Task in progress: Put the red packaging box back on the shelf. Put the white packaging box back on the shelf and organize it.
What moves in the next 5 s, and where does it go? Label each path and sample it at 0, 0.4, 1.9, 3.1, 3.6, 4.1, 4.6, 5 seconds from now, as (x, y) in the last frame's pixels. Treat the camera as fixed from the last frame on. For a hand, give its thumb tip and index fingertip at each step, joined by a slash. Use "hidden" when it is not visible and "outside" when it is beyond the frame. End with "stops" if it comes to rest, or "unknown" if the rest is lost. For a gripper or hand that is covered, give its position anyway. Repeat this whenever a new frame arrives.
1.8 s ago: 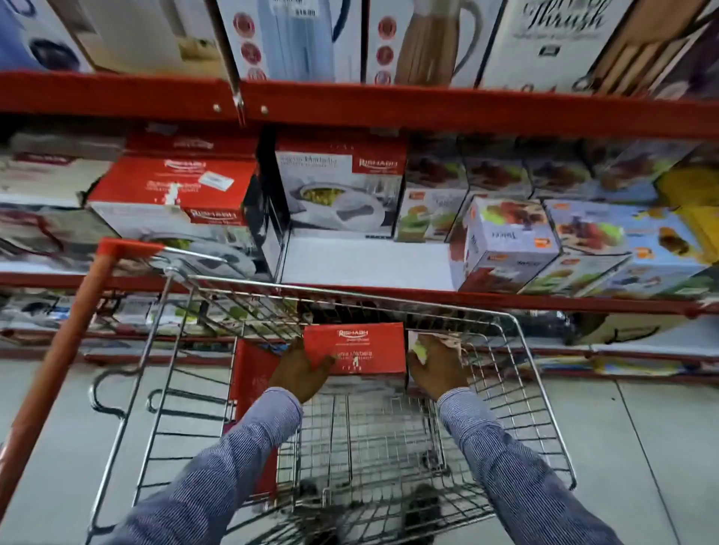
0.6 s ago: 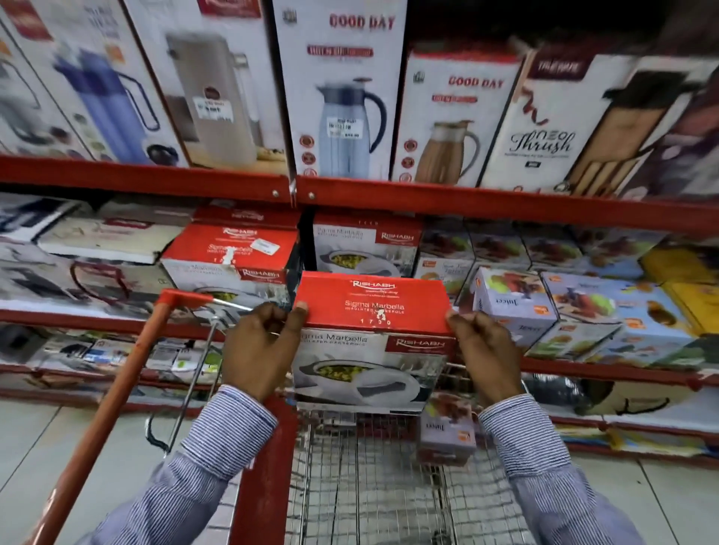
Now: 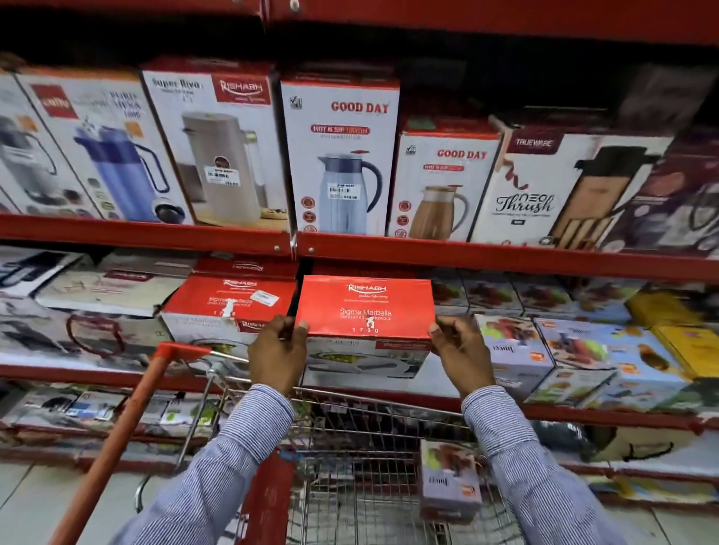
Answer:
small white juicer box: (449, 479) (449, 479) (463, 472) (490, 356) (472, 346) (469, 335) stops
left hand: (303, 320)/(300, 327) (303, 328)/(298, 323) (452, 488)/(444, 487) (443, 371)/(436, 367) (427, 371)/(425, 362) (432, 345)/(429, 353) stops
right hand: (430, 326)/(429, 321) (419, 329)/(419, 325) (477, 475)/(470, 481) (502, 374)/(502, 356) (487, 365)/(487, 350) (480, 348)/(480, 337) (462, 356)/(471, 309) (462, 358)/(469, 308)

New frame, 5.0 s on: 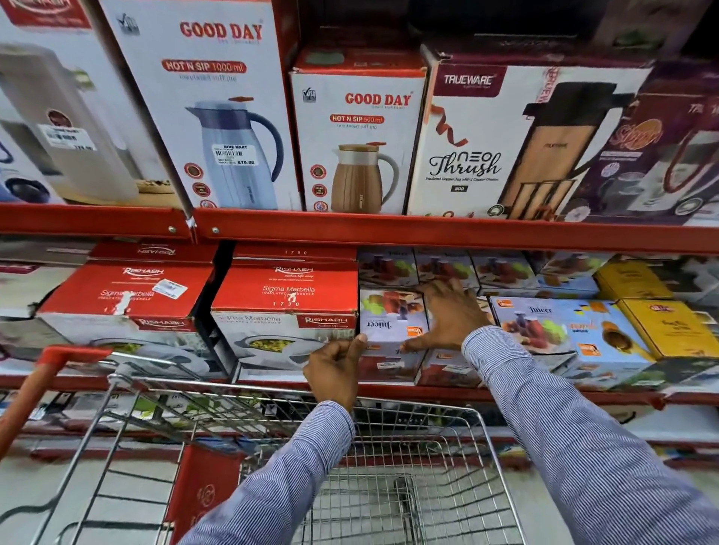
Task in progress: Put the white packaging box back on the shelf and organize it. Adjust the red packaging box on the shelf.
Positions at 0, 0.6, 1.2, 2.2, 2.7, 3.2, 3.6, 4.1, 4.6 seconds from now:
small white juicer box: (392, 328) (391, 329) (391, 329) (390, 331) (392, 330) (393, 331) (392, 333) (376, 346) (376, 346)
left hand: (363, 332)/(365, 349) (361, 333)/(365, 346) (355, 335)/(359, 338) (358, 338)/(360, 340) (367, 338)/(361, 339) (366, 342)/(362, 341) (364, 343)/(360, 343) (230, 336)/(217, 332) (235, 348)/(208, 324)
right hand: (403, 349)/(417, 288) (389, 347)/(413, 305) (387, 329)/(417, 288) (389, 322)/(414, 290) (391, 333)/(418, 290) (394, 323)/(420, 288) (393, 315)/(419, 293) (343, 331)/(366, 307) (340, 350)/(349, 321)

